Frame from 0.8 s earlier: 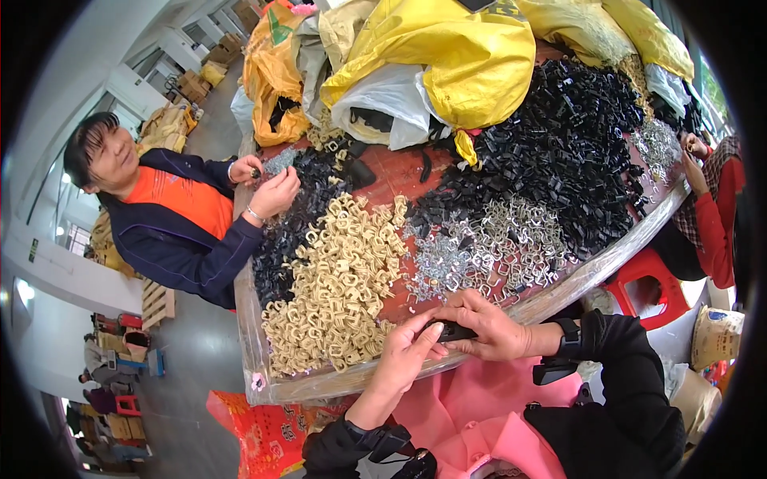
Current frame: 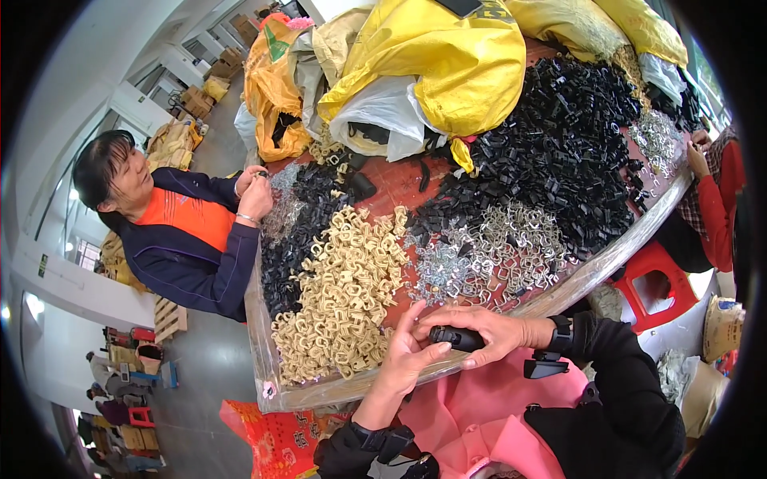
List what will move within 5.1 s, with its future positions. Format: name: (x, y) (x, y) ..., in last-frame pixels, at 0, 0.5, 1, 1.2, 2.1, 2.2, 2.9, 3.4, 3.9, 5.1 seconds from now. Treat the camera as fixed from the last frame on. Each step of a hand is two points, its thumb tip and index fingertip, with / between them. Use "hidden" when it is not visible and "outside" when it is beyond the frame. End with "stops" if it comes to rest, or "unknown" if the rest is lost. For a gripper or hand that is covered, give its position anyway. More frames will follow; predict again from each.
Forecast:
black cylindrical plastic part: (457, 338) (525, 318) (549, 346) (576, 337) hidden hidden hidden hidden hidden hidden
bunch of black plastic tubes: hidden hidden hidden hidden hidden hidden hidden hidden (418, 122) (428, 136)
left hand: (446, 345)/(424, 302) (446, 345)/(436, 312) (466, 315)/(465, 292) (446, 317)/(449, 299) (391, 232)/(387, 220) (390, 219)/(384, 208) (386, 141)/(380, 132) (389, 93)/(382, 83) (381, 118)/(384, 106) (394, 121)/(388, 107)
right hand: (464, 371)/(425, 327) (521, 349)/(505, 313) (545, 363)/(536, 342) (581, 326)/(559, 326) (555, 303)/(545, 284) (544, 275)/(535, 258) (427, 119)/(428, 106) (396, 130)/(396, 131) (415, 78)/(412, 71) (412, 85)/(405, 68)

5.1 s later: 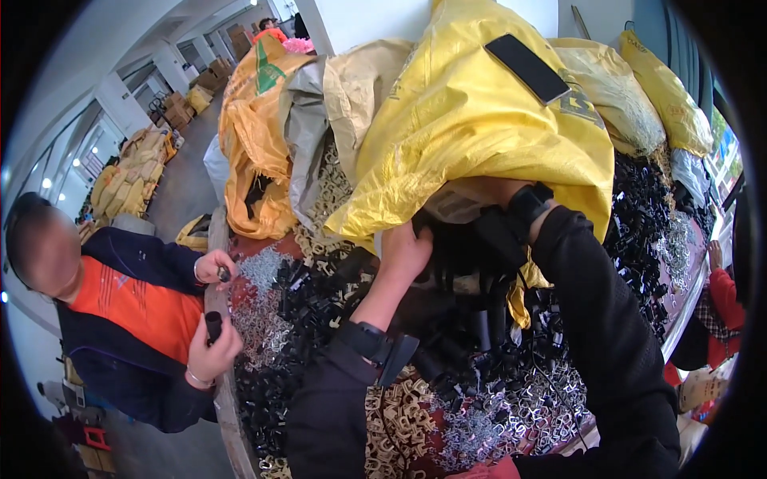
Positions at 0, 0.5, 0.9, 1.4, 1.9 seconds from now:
large yellow woven sack with white liner: (482, 132) (479, 135) (478, 135) (472, 149) (480, 140)
bunch of black plastic tubes: (467, 257) (455, 251) (473, 242) (468, 258) (440, 297)
left hand: (425, 230)/(417, 205) (402, 221)/(389, 193) (415, 231)/(407, 207) (416, 253)/(409, 230) (404, 327)/(414, 289)
right hand: (459, 179)/(453, 151) (421, 198)/(421, 165) (470, 200)/(469, 162) (473, 247)/(462, 213) (455, 271)/(429, 235)

